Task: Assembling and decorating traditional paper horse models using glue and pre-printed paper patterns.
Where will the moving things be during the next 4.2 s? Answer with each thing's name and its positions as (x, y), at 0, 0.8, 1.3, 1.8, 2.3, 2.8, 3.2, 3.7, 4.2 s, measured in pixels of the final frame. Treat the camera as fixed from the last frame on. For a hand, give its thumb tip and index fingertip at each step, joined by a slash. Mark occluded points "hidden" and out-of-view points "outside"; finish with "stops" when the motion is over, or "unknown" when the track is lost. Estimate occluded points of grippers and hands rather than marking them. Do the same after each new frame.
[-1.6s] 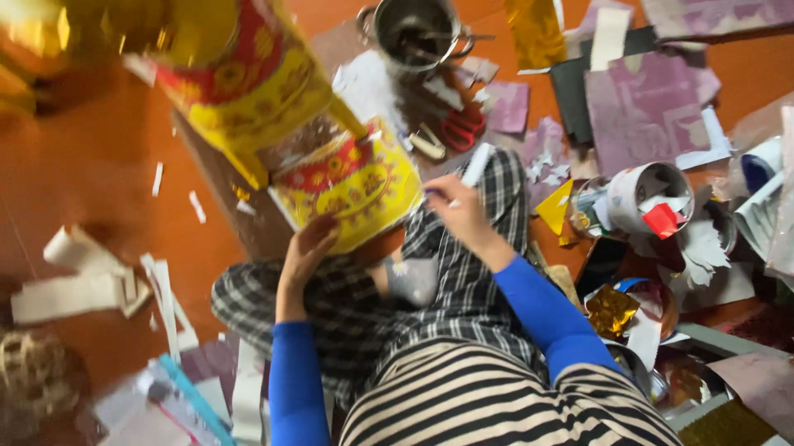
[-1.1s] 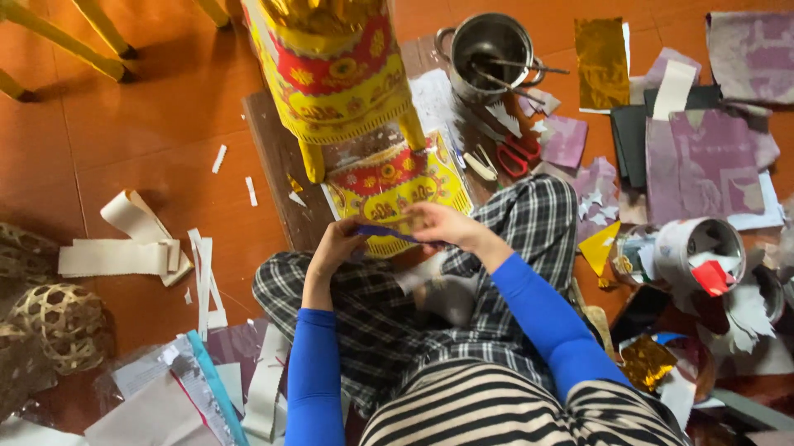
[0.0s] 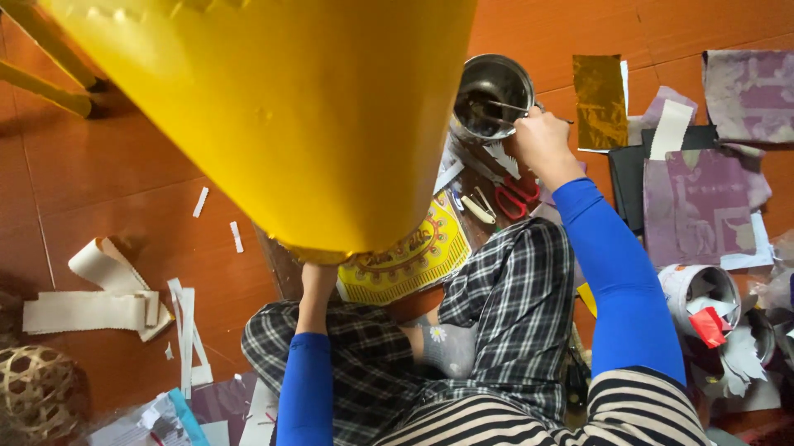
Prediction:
thin dark glue stick: (499, 120) hidden hidden hidden hidden (517, 91) (497, 127) (471, 172) (474, 167)
left hand: (341, 253)/(337, 249) (336, 233)/(327, 247) (337, 250)/(331, 250) (330, 252)/(327, 252) (329, 251)/(328, 250) (328, 250)/(318, 250) (327, 253)/(320, 250) (318, 253)/(315, 250) (321, 252)/(314, 253)
right hand: (526, 138)/(524, 135) (467, 256)/(460, 244) (438, 267)/(430, 253) (439, 266)/(428, 249) (444, 260)/(441, 252) (527, 106)/(527, 107) (529, 127)/(529, 125) (503, 200)/(491, 183) (503, 197)/(496, 186)

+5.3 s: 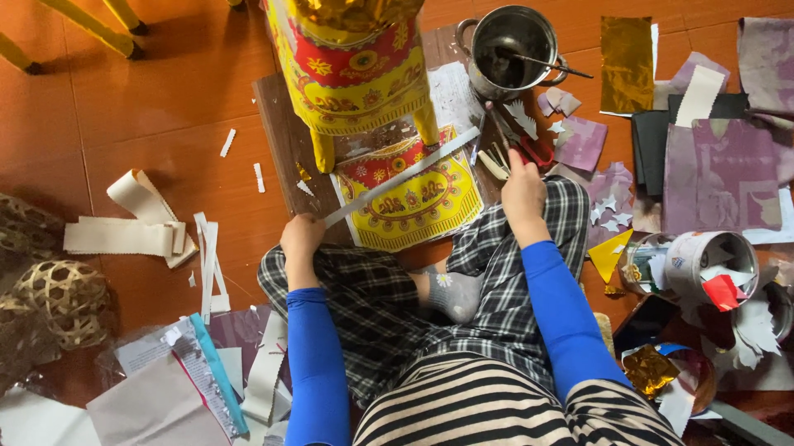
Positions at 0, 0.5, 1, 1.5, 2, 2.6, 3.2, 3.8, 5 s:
blue scalloped paper strip with white back: (402, 177) (406, 164) (401, 166) (403, 164) (404, 168) (404, 168) (403, 167) (404, 166) (382, 175)
thin dark glue stick: (499, 129) (389, 235) (384, 241) (389, 246) (380, 234) (396, 245) (495, 83) (522, 86) (522, 86)
left hand: (321, 219)/(315, 222) (374, 210)/(378, 209) (371, 211)/(378, 209) (365, 205)/(373, 205) (362, 207)/(370, 206) (361, 208)/(368, 204) (362, 214)/(366, 208) (364, 217)/(353, 190) (304, 223)/(303, 209)
right hand: (515, 173)/(511, 151) (433, 260)/(424, 245) (433, 270)/(423, 254) (439, 275)/(424, 252) (427, 259)/(419, 244) (441, 267)/(434, 252) (519, 93)/(514, 80) (460, 154)/(455, 133) (461, 137)/(460, 131)

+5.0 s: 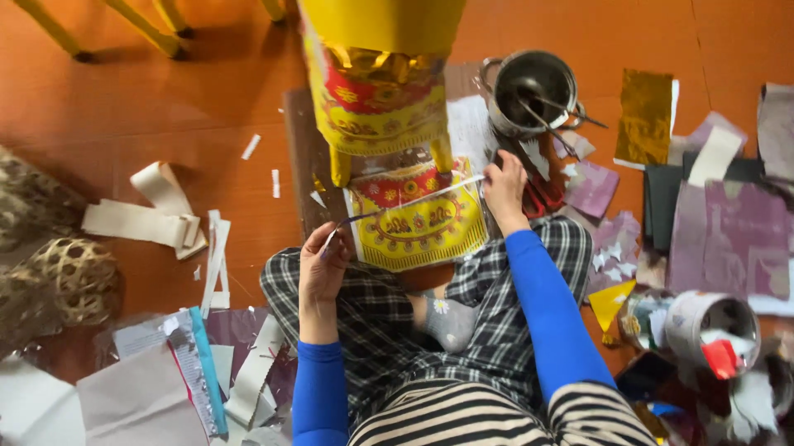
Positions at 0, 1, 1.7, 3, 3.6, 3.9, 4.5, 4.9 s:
blue scalloped paper strip with white back: (407, 203) (337, 259) (371, 285) (566, 311) (488, 167) (464, 155) (459, 134) (459, 121)
left hand: (328, 238)/(329, 225) (220, 242)/(228, 234) (202, 234)/(204, 224) (148, 141)/(158, 138) (308, 71)/(313, 65) (345, 31)/(355, 29) (371, 7)/(372, 8) outside
right hand: (487, 178)/(486, 172) (506, 183)/(505, 177) (571, 174)/(570, 175) outside (632, 49)/(613, 55) (499, 3)/outside outside outside

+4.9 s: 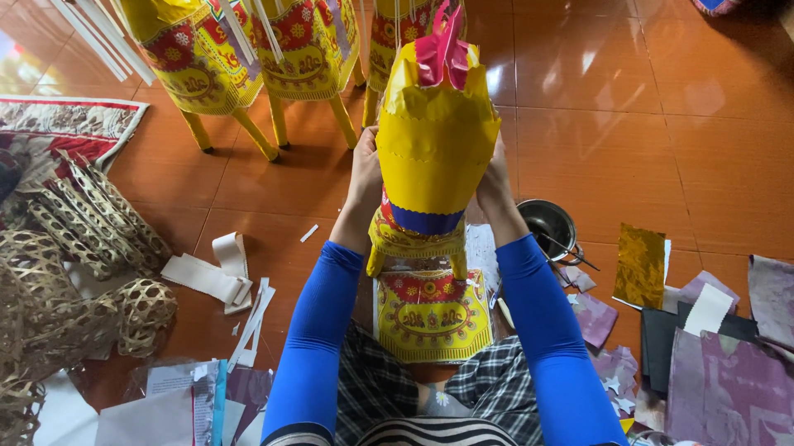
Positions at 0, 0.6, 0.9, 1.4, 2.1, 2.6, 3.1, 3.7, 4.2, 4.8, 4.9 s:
blue scalloped paper strip with white back: (426, 222) (412, 207) (406, 209) (396, 235) (359, 251) stops
white fringed paper tassel: (251, 322) (251, 322) (251, 322) (251, 322) (246, 333) (256, 355) (249, 342) (305, 294) (380, 305) (396, 307) (399, 306)
white fringed paper tassel: (253, 341) (253, 341) (253, 341) (253, 341) (253, 341) (252, 369) (240, 356) (298, 307) (355, 324) (381, 327) (389, 328)
left hand: (397, 136)/(395, 129) (369, 158)/(372, 135) (373, 156)/(385, 137) (378, 153)/(394, 137) (252, 353)/(249, 359) (265, 307)/(261, 304) (268, 295)/(263, 298) (301, 307)/(300, 304) (384, 322)/(384, 314) (398, 327)/(398, 314) (400, 328)/(400, 315)
right hand: (461, 133)/(465, 113) (453, 176)/(456, 151) (440, 178)/(440, 169) (477, 165)/(463, 156) (547, 353)/(529, 345) (591, 353)/(570, 343) (571, 337)/(553, 328) (454, 346)/(449, 344) (382, 327)/(380, 322) (398, 330)/(398, 322) (402, 324)/(401, 319)

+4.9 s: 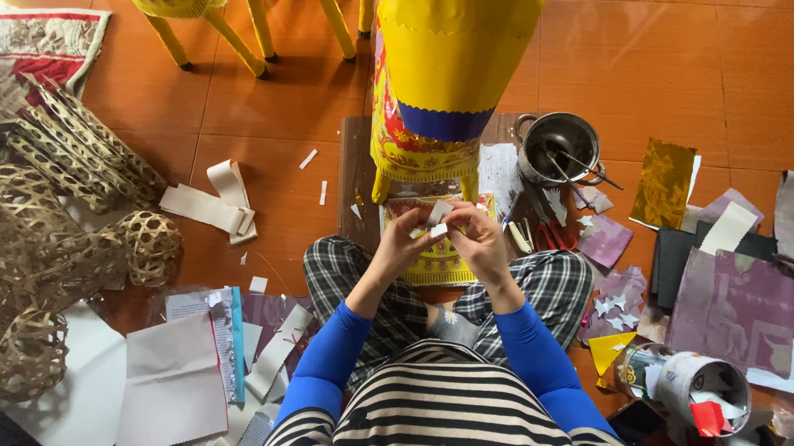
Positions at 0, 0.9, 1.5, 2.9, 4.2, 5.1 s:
white fringed paper tassel: (437, 213) (423, 217) (423, 220) hidden (413, 258) (435, 230)
white fringed paper tassel: (437, 230) (436, 221) (439, 223) (538, 223) hidden (454, 202)
left hand: (441, 233)/(440, 221) (429, 223)/(429, 214) (430, 225)/(429, 210) (304, 168)/(302, 156) (412, 254)/(416, 248) (441, 220)/(450, 204)
right hand: (446, 228)/(445, 223) (440, 224)/(439, 218) (446, 222)/(442, 217) (562, 187)/(560, 184) (522, 154)/(517, 153) (470, 208)/(463, 194)

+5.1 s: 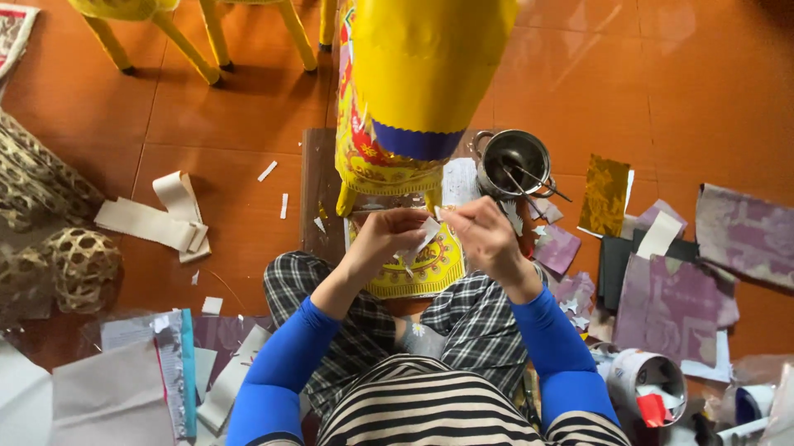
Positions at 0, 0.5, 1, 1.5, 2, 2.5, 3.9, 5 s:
white fringed paper tassel: (418, 242) (401, 253) (402, 256) (388, 243) (365, 128) (379, 136) (388, 185) (379, 183)
white fringed paper tassel: (440, 216) (426, 226) (432, 223) (438, 240) (484, 161) (436, 192) (445, 184) (433, 186)
left hand: (422, 231)/(429, 215) (415, 235)/(423, 221) (417, 232)/(427, 218) (404, 214)/(410, 200) (358, 140)/(351, 101) (371, 145)/(371, 99) (365, 152)/(365, 95) (343, 167)/(339, 125)
right hand: (452, 220)/(447, 207) (443, 240)/(422, 225) (443, 237)/(425, 226) (464, 216)/(450, 199) (495, 150)/(491, 112) (478, 146)/(484, 102) (480, 145)/(472, 109) (485, 161)/(479, 149)

